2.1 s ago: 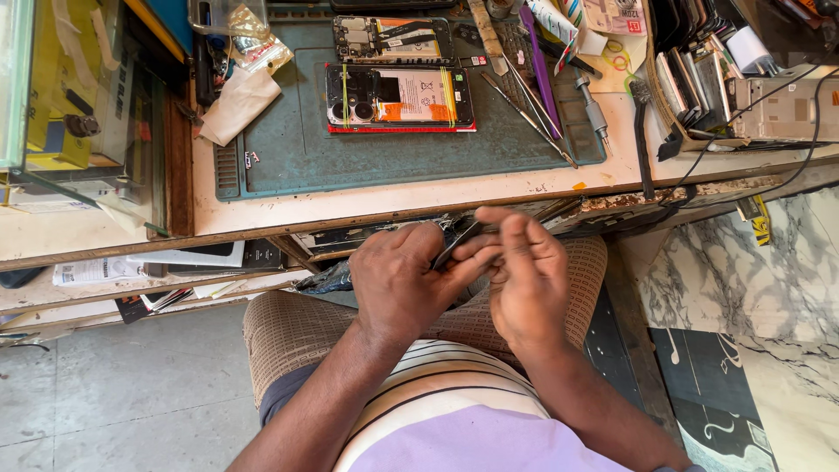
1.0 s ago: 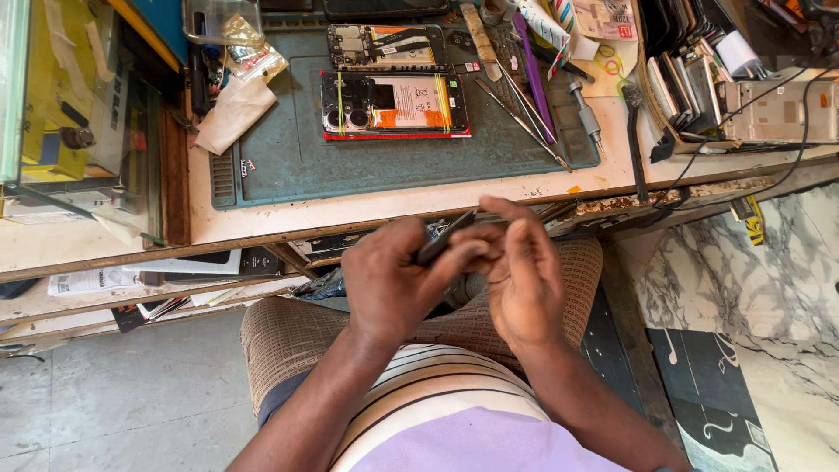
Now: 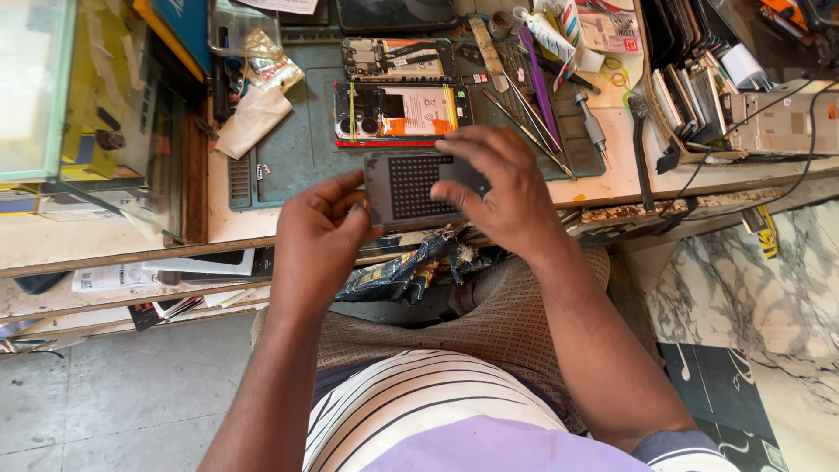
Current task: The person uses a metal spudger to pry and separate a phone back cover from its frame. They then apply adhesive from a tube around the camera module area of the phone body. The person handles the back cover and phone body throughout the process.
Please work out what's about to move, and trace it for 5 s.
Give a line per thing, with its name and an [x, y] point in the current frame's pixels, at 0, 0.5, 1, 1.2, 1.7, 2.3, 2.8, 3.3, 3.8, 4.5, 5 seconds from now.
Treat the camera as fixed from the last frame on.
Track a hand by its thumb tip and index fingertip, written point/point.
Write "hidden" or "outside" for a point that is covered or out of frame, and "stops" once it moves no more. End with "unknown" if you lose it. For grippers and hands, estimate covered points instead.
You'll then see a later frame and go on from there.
gray phone back cover: [426, 187] [415, 172] [427, 177] stops
phone body with exposed battery: [402, 110] [402, 110] [397, 112] [397, 109] [436, 65] [495, 57] [535, 72] [395, 195] [392, 220] [409, 230] [408, 228]
flat red and white COMBO box: [397, 142] [397, 142] [386, 139] [385, 138] [403, 87] [360, 103] [391, 99] stops
yellow-green rubber band: [450, 108] [450, 108] [449, 109] [452, 104] [478, 132] [524, 131] [551, 141] [448, 241] [416, 285] [431, 293] [436, 282]
yellow-green rubber band: [353, 110] [353, 110] [350, 108] [349, 106] [400, 15] outside [517, 2] [357, 158] [368, 159] [384, 163] [372, 160]
left hand: [367, 204]/[372, 172] [354, 191]/[348, 177] [397, 219]/[378, 181] [392, 209]/[376, 180] [421, 178]/[352, 119] [369, 121]/[332, 93] [388, 148]/[363, 128] [386, 192]/[433, 157] [376, 187]/[436, 190] [393, 187]/[448, 207] [371, 178]/[424, 174]
right hand: [431, 201]/[441, 148] [439, 189]/[434, 162] [431, 160]/[431, 79] [434, 156]/[429, 69] [476, 110]/[455, 115] [544, 114]/[494, 97] [573, 120]/[528, 110] [419, 281]/[447, 184] [450, 288]/[439, 274] [457, 297]/[457, 282] [433, 341]/[450, 321]

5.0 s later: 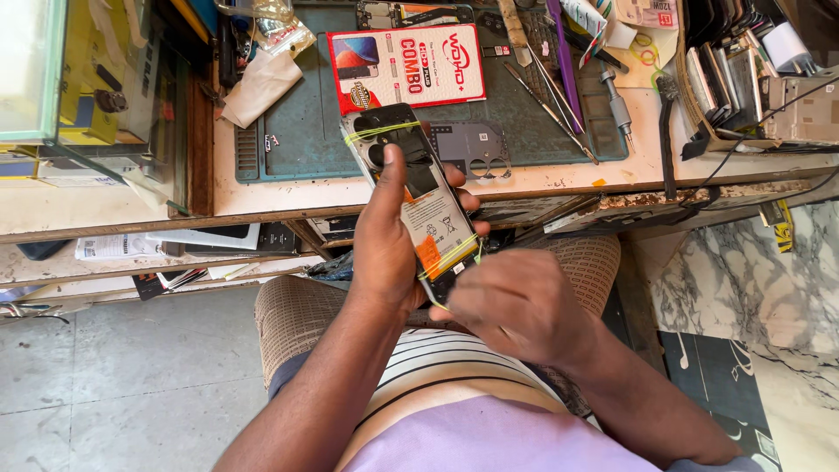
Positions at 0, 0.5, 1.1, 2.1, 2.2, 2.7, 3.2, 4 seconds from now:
gray phone back cover: [459, 151] [459, 151] [459, 151] [459, 151] [459, 151] [459, 151] [459, 151] [550, 2]
phone body with exposed battery: [419, 205] [345, 185] [405, 220] [454, 271] [455, 270] [462, 284] [419, 255] [357, 234]
yellow-green rubber band: [448, 264] [521, 269] [606, 108] stops
yellow-green rubber band: [383, 130] [284, 133] [384, 152] [472, 212] [480, 219] [499, 204] [607, 105] hidden
left hand: [380, 150]/[436, 147] [300, 146]/[348, 119] [388, 184]/[436, 166] [473, 269]/[487, 249] [476, 274]/[490, 236] [481, 279]/[495, 274] [430, 240]/[459, 236] [355, 215]/[374, 168]
right hand: [440, 323]/[460, 304] [501, 292]/[515, 285] [615, 96]/[618, 83] [489, 221]/[495, 208] [496, 225]/[506, 222] [536, 182]/[532, 181] [608, 83]/[613, 62] [585, 40]/[592, 36]

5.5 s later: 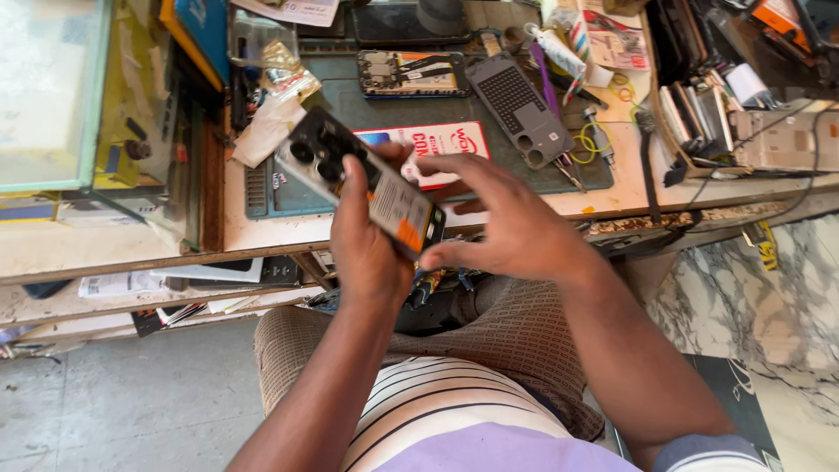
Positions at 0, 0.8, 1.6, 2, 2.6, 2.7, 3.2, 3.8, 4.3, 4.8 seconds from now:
phone body with exposed battery: [362, 182] [408, 153] [411, 159] stops
white adhesive tube: [560, 52] [560, 52] [502, 243] [471, 289] [475, 301] [474, 304] [471, 296] [474, 267] [472, 245] [367, 232]
left hand: [345, 169]/[384, 149] [382, 169]/[340, 150] [464, 289]/[449, 222] [460, 302]/[458, 269] [440, 305]/[431, 295] [443, 298]/[414, 306] [432, 284]/[408, 304] [403, 301]/[420, 292] [420, 268]/[403, 214] [318, 209]/[313, 170]
right hand: [432, 265]/[427, 170] [461, 168]/[454, 100] [527, 243]/[524, 224] [502, 318]/[485, 276] [498, 308]/[489, 292] [495, 315]/[489, 293] [490, 308]/[485, 285] [484, 283]/[467, 275] [472, 284]/[459, 254] [575, 159]/[584, 149]

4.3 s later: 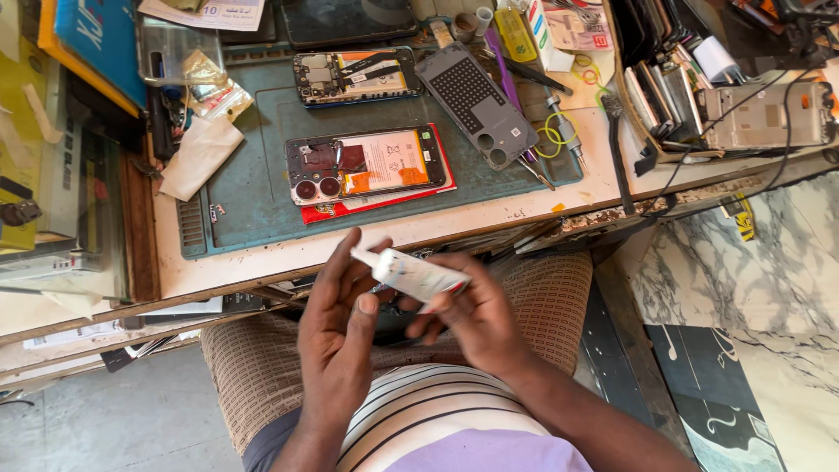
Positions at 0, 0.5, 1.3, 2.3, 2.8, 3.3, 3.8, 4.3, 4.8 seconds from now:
gray phone back cover: [477, 105] [477, 105] [512, 49] [370, 62] stops
white adhesive tube: [417, 277] [277, 287] [232, 213] [243, 220] [228, 226] [244, 239] stops
metal tweezers: hidden hidden [510, 134] [500, 118] [514, 68] [394, 97] [331, 138] [336, 144] [350, 160]
left hand: [372, 295]/[350, 235] [250, 244]/[243, 197] [205, 163]/[194, 124] [229, 174]/[233, 155] [212, 174]/[221, 158] [250, 179]/[249, 180] [250, 178]/[258, 173] stops
right hand: [435, 300]/[422, 266] [539, 151]/[549, 139] [542, 58]/[550, 33] [501, 126]/[517, 118] [528, 111]/[531, 66] [379, 113]/[381, 110] [310, 154]/[335, 130] [317, 163]/[337, 136] [319, 184]/[347, 156]

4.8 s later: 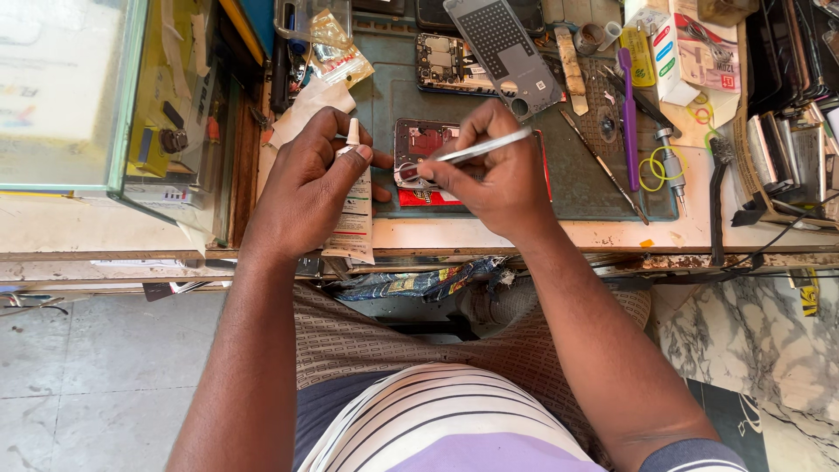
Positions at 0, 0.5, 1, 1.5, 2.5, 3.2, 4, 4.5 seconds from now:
white adhesive tube: [354, 203] [354, 206] [354, 208] [356, 206] [351, 209] [349, 204] [335, 210] [334, 211]
metal tweezers: [469, 151] [463, 208] [456, 207] [461, 207] [460, 200] [462, 195] [458, 190] [467, 184]
left hand: [365, 145]/[367, 139] [365, 150]/[368, 149] [364, 149]/[369, 147] [366, 151]/[370, 146] [365, 151]/[370, 146] [361, 147]/[363, 138] [352, 150]/[361, 139] [347, 151]/[358, 142]
right hand: [425, 165]/[464, 145] [421, 200]/[457, 198] [419, 202]/[451, 197] [419, 201]/[452, 195] [419, 191]/[451, 187] [421, 187]/[453, 183] [418, 200]/[453, 181] [434, 192]/[459, 174]

